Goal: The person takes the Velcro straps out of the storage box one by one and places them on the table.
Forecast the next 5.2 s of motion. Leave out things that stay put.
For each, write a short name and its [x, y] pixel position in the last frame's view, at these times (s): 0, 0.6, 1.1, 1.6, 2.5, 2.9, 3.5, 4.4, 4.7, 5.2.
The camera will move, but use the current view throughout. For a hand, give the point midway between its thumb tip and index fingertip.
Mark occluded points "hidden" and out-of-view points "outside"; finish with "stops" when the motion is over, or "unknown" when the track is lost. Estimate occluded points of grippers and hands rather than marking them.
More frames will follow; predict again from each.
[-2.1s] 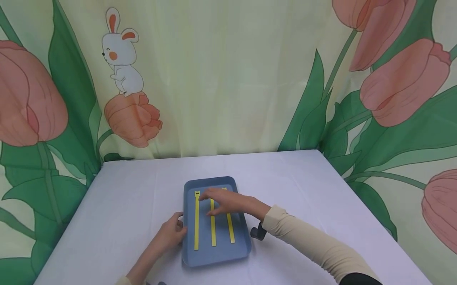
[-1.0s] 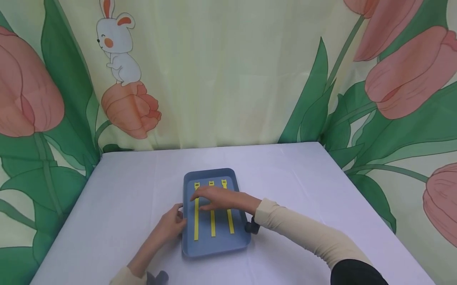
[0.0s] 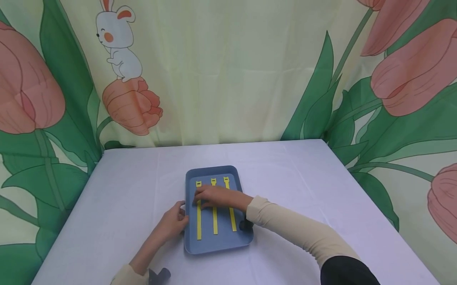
yellow Velcro strap: [199, 210] [198, 210] [195, 210] [195, 209] [205, 198] [214, 195] [228, 187] [241, 173] [246, 173] [255, 180]
right hand: [199, 208] [198, 209] [195, 210] [196, 210] [208, 199] [219, 193] [232, 188] [244, 176] [247, 173] [255, 178]

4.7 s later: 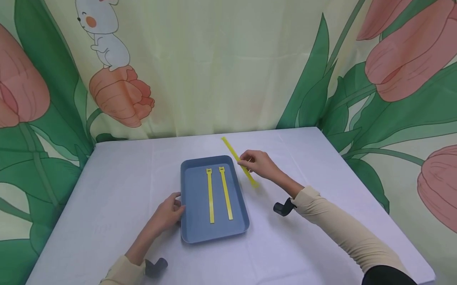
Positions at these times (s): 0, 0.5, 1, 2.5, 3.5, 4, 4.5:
yellow Velcro strap: [241, 163] [249, 170] [251, 180] stops
right hand: [241, 163] [250, 168] [253, 179] [253, 178] [251, 162] [243, 159] [234, 164]

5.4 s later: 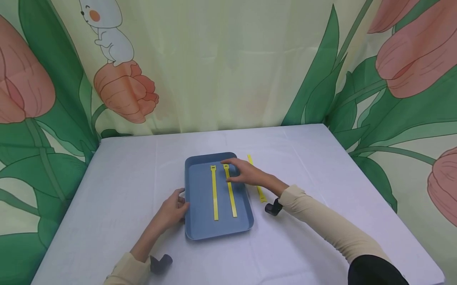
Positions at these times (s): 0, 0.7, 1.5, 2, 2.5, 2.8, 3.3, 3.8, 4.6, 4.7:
yellow Velcro strap: [215, 192] [215, 192] [212, 191] [210, 191] [208, 192] [207, 192] [207, 191] [207, 188] [215, 175] [220, 169]
right hand: [226, 173] [216, 185] [211, 191] [209, 192] [208, 194] [208, 193] [207, 192] [209, 188] [221, 175] [225, 171]

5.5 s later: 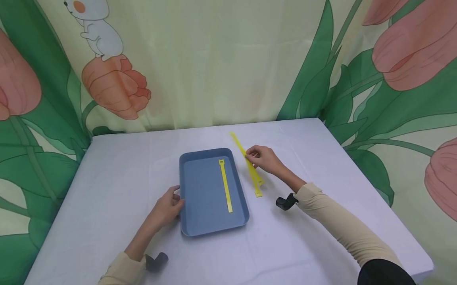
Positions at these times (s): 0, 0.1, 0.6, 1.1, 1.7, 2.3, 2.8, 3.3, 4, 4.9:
yellow Velcro strap: [247, 158] [250, 159] [261, 169] stops
right hand: [248, 157] [251, 157] [264, 166] [265, 169] [266, 171] [266, 165] [246, 147] [226, 169] [224, 181] [217, 186]

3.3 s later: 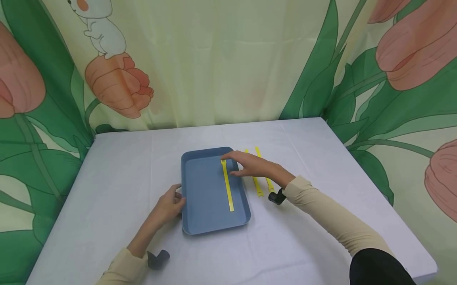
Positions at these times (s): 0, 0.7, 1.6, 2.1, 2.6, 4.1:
yellow Velcro strap: [228, 184] [228, 184] [220, 184] stops
right hand: [228, 168] [226, 179] [219, 184] [216, 186] [218, 185] [221, 186]

